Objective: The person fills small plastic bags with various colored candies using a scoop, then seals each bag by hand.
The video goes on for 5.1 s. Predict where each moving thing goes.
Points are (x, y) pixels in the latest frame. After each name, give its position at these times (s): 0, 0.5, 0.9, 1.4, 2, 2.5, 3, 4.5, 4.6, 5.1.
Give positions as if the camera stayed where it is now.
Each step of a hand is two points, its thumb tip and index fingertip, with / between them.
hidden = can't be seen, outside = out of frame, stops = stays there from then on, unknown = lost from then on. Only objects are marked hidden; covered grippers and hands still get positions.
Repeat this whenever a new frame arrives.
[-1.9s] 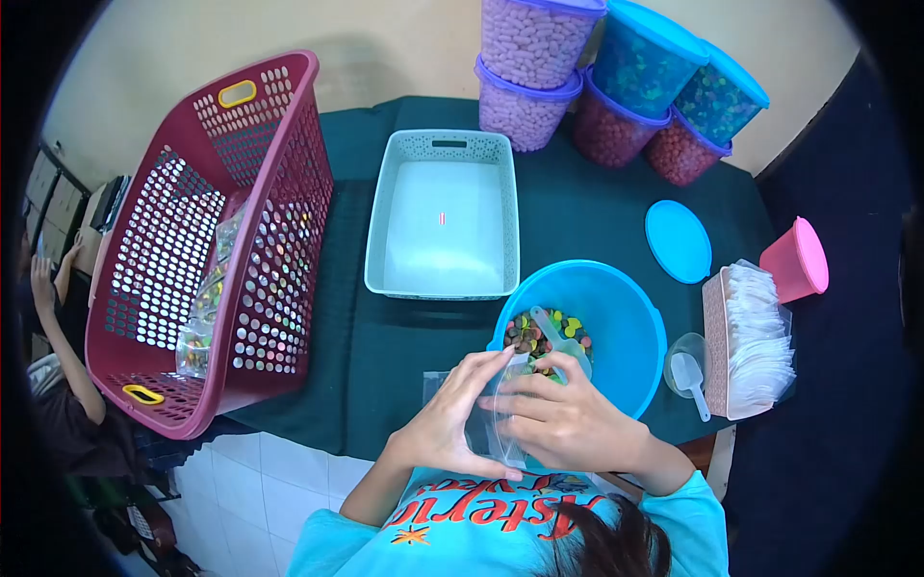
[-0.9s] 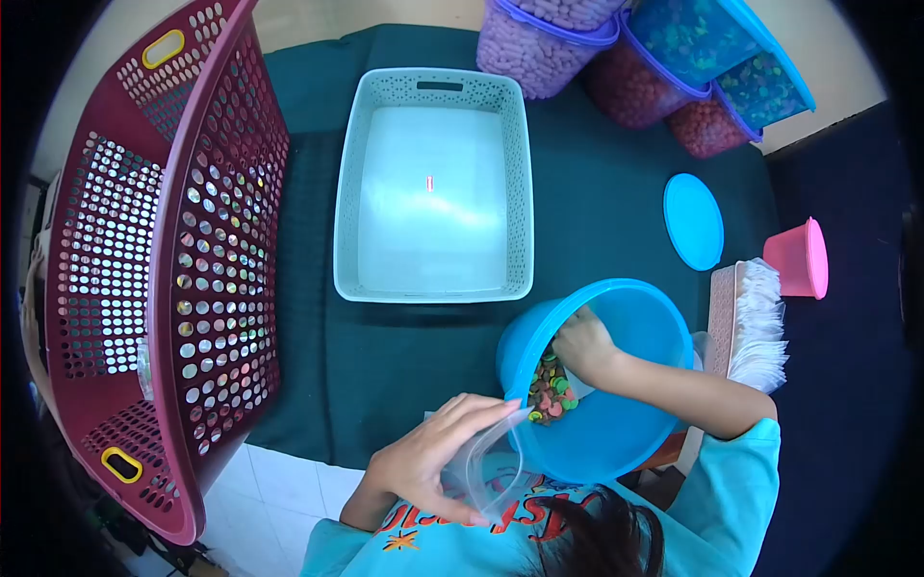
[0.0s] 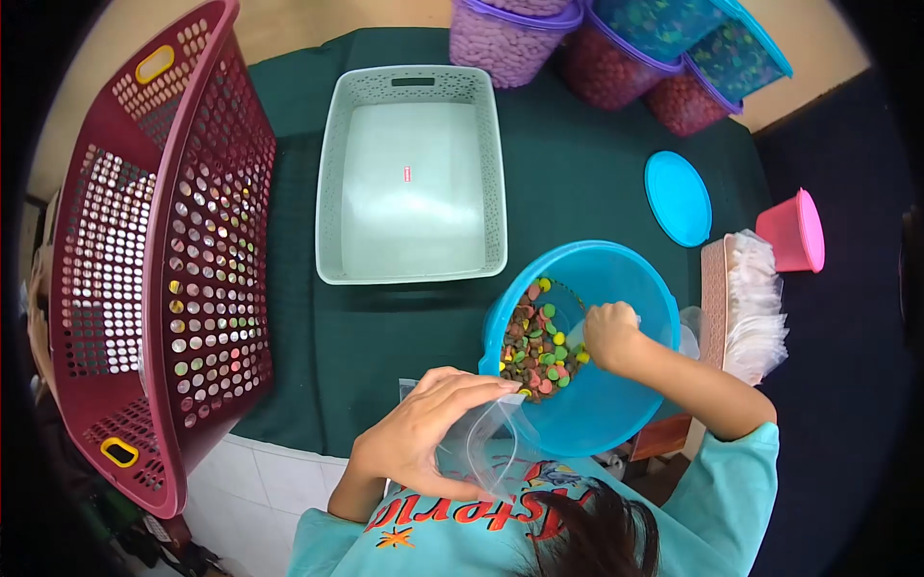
clear plastic candy scoop: (576, 338) (550, 372) (548, 371) (583, 365) (621, 379) (627, 372) (653, 379) (651, 368) (652, 361) (660, 384)
small clear zip bag: (481, 444) (490, 478) (476, 478) (510, 466) (549, 441) (567, 416) (594, 421) (587, 416) (583, 411) (580, 429)
left hand: (486, 497)/(512, 390) (503, 521)/(498, 427) (504, 516)/(474, 432) (539, 495)/(504, 411) (569, 470)/(559, 390) (585, 454)/(573, 361) (609, 455)/(617, 354) (605, 456)/(593, 353) (600, 450)/(591, 346) (600, 464)/(601, 371)
right hand: (596, 346)/(604, 335) (559, 372)/(574, 373) (573, 373)/(572, 370) (622, 367)/(630, 366) (661, 379)/(668, 360) (666, 379)/(679, 358) (694, 384)/(702, 372) (702, 378)/(712, 366) (698, 375)/(712, 362) (717, 404)/(726, 383)

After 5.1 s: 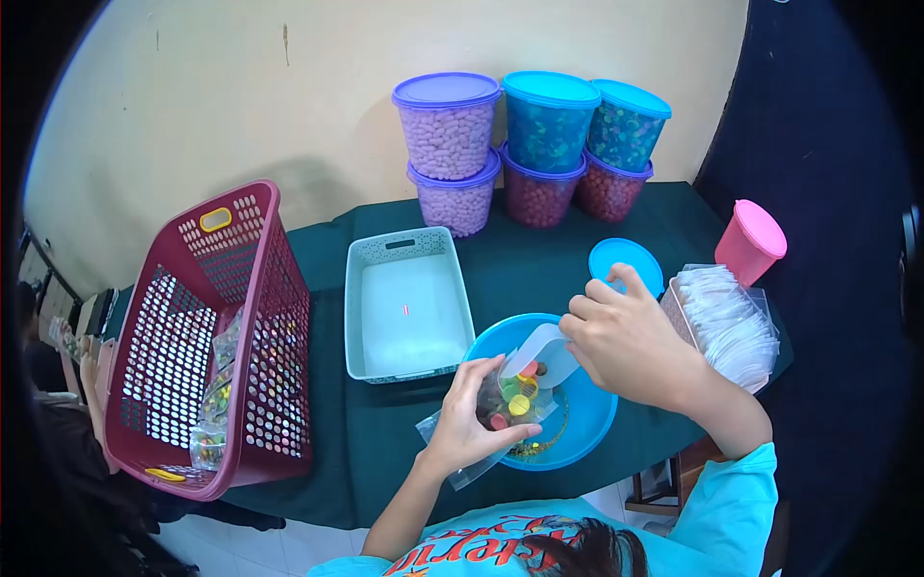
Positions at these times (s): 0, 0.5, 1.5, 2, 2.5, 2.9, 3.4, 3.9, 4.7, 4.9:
clear plastic candy scoop: (541, 356) (530, 355) hidden hidden hidden (539, 408) stops
small clear zip bag: (505, 404) (485, 428) (517, 418) (513, 430) (518, 440) (522, 452) (518, 457) (508, 453) (161, 389) (205, 415)
left hand: (536, 435)/(504, 361) (493, 460)/(493, 372) (532, 427)/(501, 379) (492, 400)/(498, 395) (501, 413)/(508, 415) (515, 426)/(514, 420) (514, 430)/(514, 424) (480, 439)/(477, 435) (169, 446)/(151, 439) (220, 455)/(178, 454)
right hand: (589, 355)/(580, 336) (596, 347)/(591, 340) (545, 399)/(536, 382) (542, 397)/(534, 394) (552, 405)/(551, 411) (538, 419)/(534, 418) (524, 425)/(521, 420) (536, 426)/(545, 428) (525, 432)/(533, 428) (529, 433)/(533, 428)

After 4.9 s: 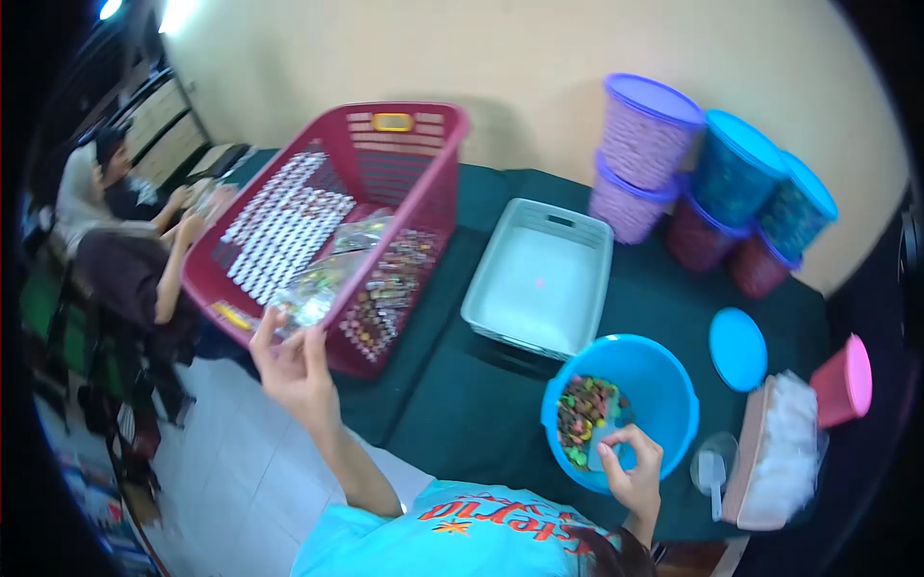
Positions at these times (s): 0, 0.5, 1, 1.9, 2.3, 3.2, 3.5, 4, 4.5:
small clear zip bag: hidden hidden hidden (778, 540) outside outside (531, 557) (537, 534) (538, 496)
left hand: (314, 328)/(270, 308) (577, 513)/(578, 506) (688, 549)/(694, 542) (764, 535)/(776, 524) outside/(662, 558) outside/(506, 569) outside/(530, 529) (558, 544)/(533, 503) (535, 508)/(563, 471)
right hand: (603, 448)/(609, 445) (630, 498)/(636, 493) (768, 518)/(772, 513) (798, 526)/(801, 518) (715, 561)/(711, 555) outside (551, 553)/(535, 552) (539, 535)/(565, 537) (568, 494)/(577, 498)

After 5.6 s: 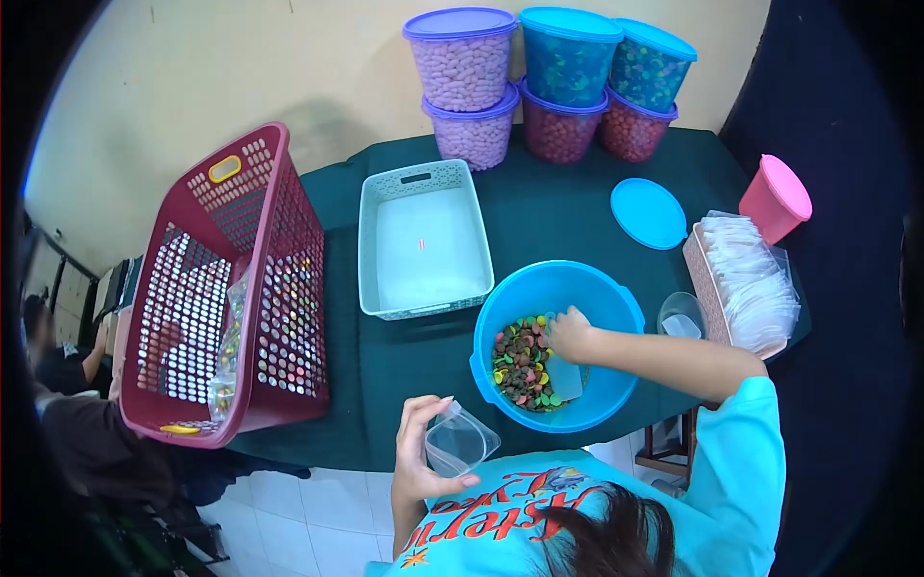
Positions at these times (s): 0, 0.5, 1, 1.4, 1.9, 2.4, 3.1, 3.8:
clear plastic candy scoop: (563, 372) (562, 380) (539, 366) (535, 368) (553, 352) (524, 373) (540, 353) (566, 346)
small clear zip bag: (459, 441) (462, 461) (455, 437) (442, 416) (499, 393) (511, 398) (488, 403) (486, 395)
left hand: (482, 481)/(447, 403) (490, 499)/(446, 426) (477, 480)/(447, 399) (470, 462)/(425, 377) (528, 430)/(483, 355) (546, 414)/(492, 362) (517, 444)/(482, 364) (516, 433)/(473, 358)
right hand: (563, 352)/(554, 344) (562, 359)/(557, 353) (553, 382)/(549, 353) (565, 367)/(552, 359) (601, 342)/(587, 336) (579, 389)/(583, 365) (559, 362)/(565, 347) (611, 340)/(602, 334)

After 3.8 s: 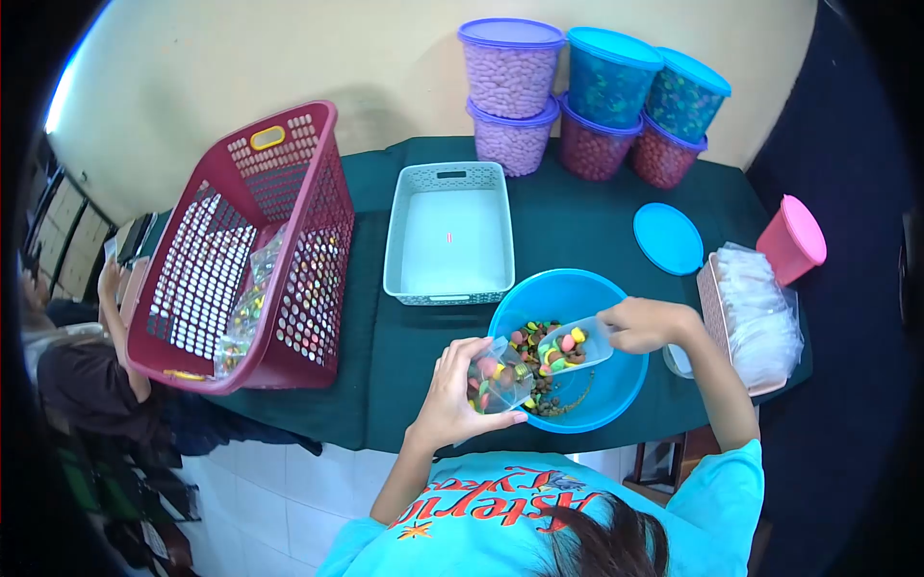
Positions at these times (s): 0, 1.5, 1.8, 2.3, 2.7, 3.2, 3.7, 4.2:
clear plastic candy scoop: (576, 345) (601, 325) (573, 350) (570, 354) (567, 356) stops
small clear zip bag: (497, 378) (491, 378) (498, 367) (564, 370) (540, 381) (526, 404) (517, 407) (526, 414)
left hand: (519, 419)/(490, 341) (523, 415)/(483, 335) (527, 415)/(482, 318) (518, 368)/(528, 358) (500, 376)/(509, 363) (535, 416)/(528, 381) (495, 383)/(505, 375) (491, 385)/(498, 385)
right hand: (619, 343)/(611, 338) (642, 341)/(633, 329) (602, 386)/(595, 336) (597, 364)/(585, 362) (575, 354)/(566, 364) (563, 359)/(553, 351) (546, 389)/(535, 375) (561, 385)/(540, 382)

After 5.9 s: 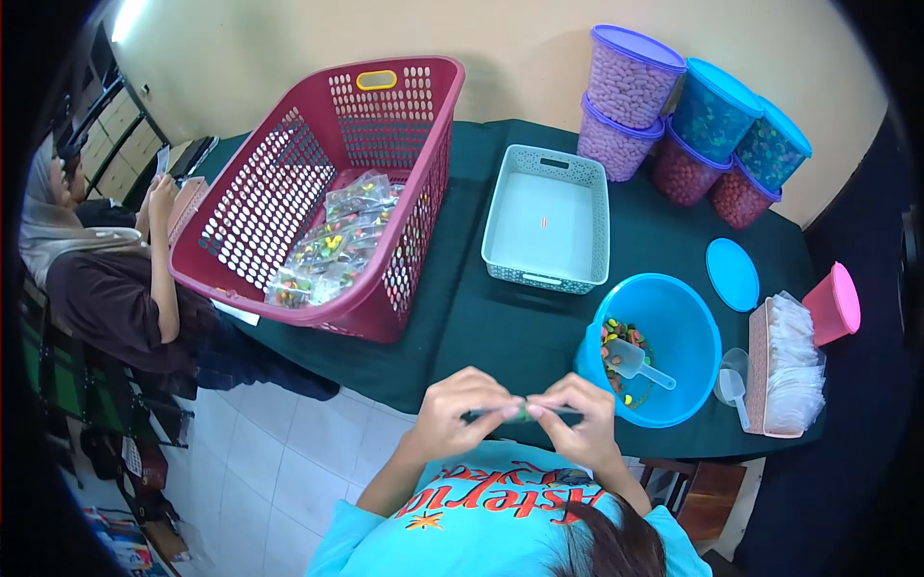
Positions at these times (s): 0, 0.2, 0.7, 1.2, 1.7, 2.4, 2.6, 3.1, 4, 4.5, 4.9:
small clear zip bag: (521, 414) (486, 446) (289, 427) hidden hidden hidden hidden hidden hidden hidden hidden
small clear zip bag: hidden hidden hidden hidden hidden hidden hidden hidden (813, 415) (792, 436) (698, 510)
left hand: (512, 407)/(513, 399) (467, 438)/(466, 432) (214, 424)/(202, 407) (275, 310)/(241, 278) (507, 426)/(505, 422) (750, 517)/(752, 509) (761, 497)/(763, 489) (787, 435)/(790, 425) (803, 417)/(801, 414) (779, 467)/(779, 454) (669, 534)/(639, 544)
right hand: (533, 410)/(537, 403) (522, 437)/(531, 434) (470, 444)/(492, 445) (507, 426)/(521, 426) (576, 477)/(580, 471) (712, 565)/(713, 562) (730, 550)/(728, 547) (787, 492)/(786, 491) (817, 418)/(830, 398) (811, 415)/(809, 411) (736, 498)/(729, 495)

